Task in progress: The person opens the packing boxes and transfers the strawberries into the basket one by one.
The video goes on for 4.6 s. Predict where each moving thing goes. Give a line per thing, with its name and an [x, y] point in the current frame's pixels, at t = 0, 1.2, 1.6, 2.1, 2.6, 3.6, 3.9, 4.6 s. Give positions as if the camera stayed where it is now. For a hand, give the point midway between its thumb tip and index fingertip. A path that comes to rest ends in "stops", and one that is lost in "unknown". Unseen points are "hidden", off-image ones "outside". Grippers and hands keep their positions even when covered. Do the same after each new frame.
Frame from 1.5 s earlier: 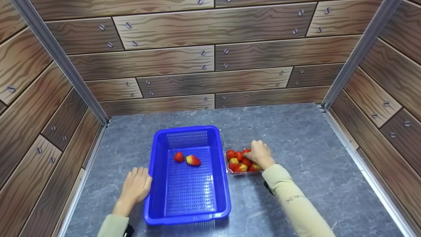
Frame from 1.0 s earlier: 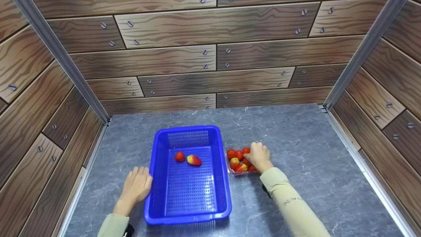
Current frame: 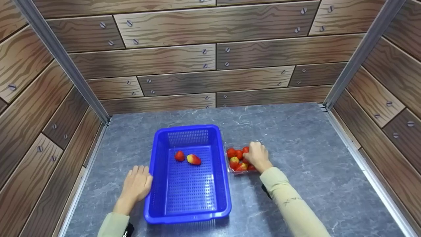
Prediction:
small round red strawberry: [247, 151] [240, 142] [233, 140] [221, 140] [208, 147] [203, 160] [203, 161] [199, 160]
right hand: [254, 155] [247, 147] [240, 144] [227, 144] [216, 151] [211, 159] stops

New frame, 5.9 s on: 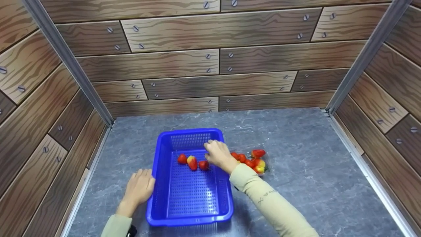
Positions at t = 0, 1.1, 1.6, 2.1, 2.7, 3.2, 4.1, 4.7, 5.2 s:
long red strawberry with yellow end: [259, 153] hidden [255, 153] [253, 155] [251, 155] [250, 155] [251, 154] [252, 148] [243, 144]
right hand: [215, 154] [253, 148] [262, 155] [264, 158] [258, 157] [258, 159] [258, 159] [259, 154] [250, 149]

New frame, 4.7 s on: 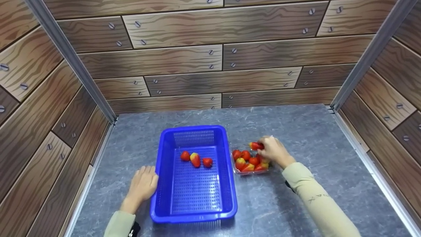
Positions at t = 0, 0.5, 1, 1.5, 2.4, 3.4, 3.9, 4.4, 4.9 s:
long red strawberry with yellow end: [256, 145] [247, 141] [228, 141] [209, 143] [186, 156] [184, 169] stops
right hand: [263, 151] [253, 146] [236, 145] [217, 148] [197, 160] [196, 173] [196, 172] stops

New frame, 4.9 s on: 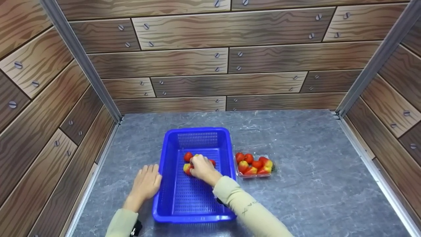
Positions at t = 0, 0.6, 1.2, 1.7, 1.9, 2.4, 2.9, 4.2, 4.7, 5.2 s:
right hand: [200, 170] [198, 162] [214, 150] [233, 141] [241, 142] [254, 150] [254, 159] [255, 162] [255, 162] [255, 158]

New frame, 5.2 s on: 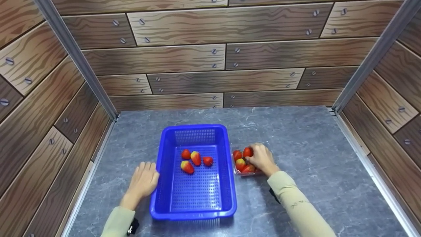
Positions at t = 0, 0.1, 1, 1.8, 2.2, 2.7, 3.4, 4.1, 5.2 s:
plump red strawberry: [248, 152] [248, 151] [238, 141] [212, 151] [205, 159] [201, 167] [201, 171] [198, 169] [198, 169]
right hand: [252, 155] [253, 154] [243, 144] [218, 154] [211, 164] [207, 170] [209, 174] [206, 171] [209, 166]

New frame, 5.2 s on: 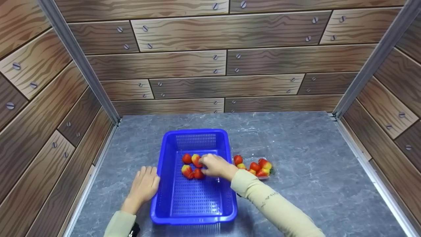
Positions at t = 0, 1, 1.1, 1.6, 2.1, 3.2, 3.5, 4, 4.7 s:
right hand: [209, 171] [228, 145] [230, 145] [245, 153] [245, 162] [247, 165] [249, 164] [253, 161] [252, 159]

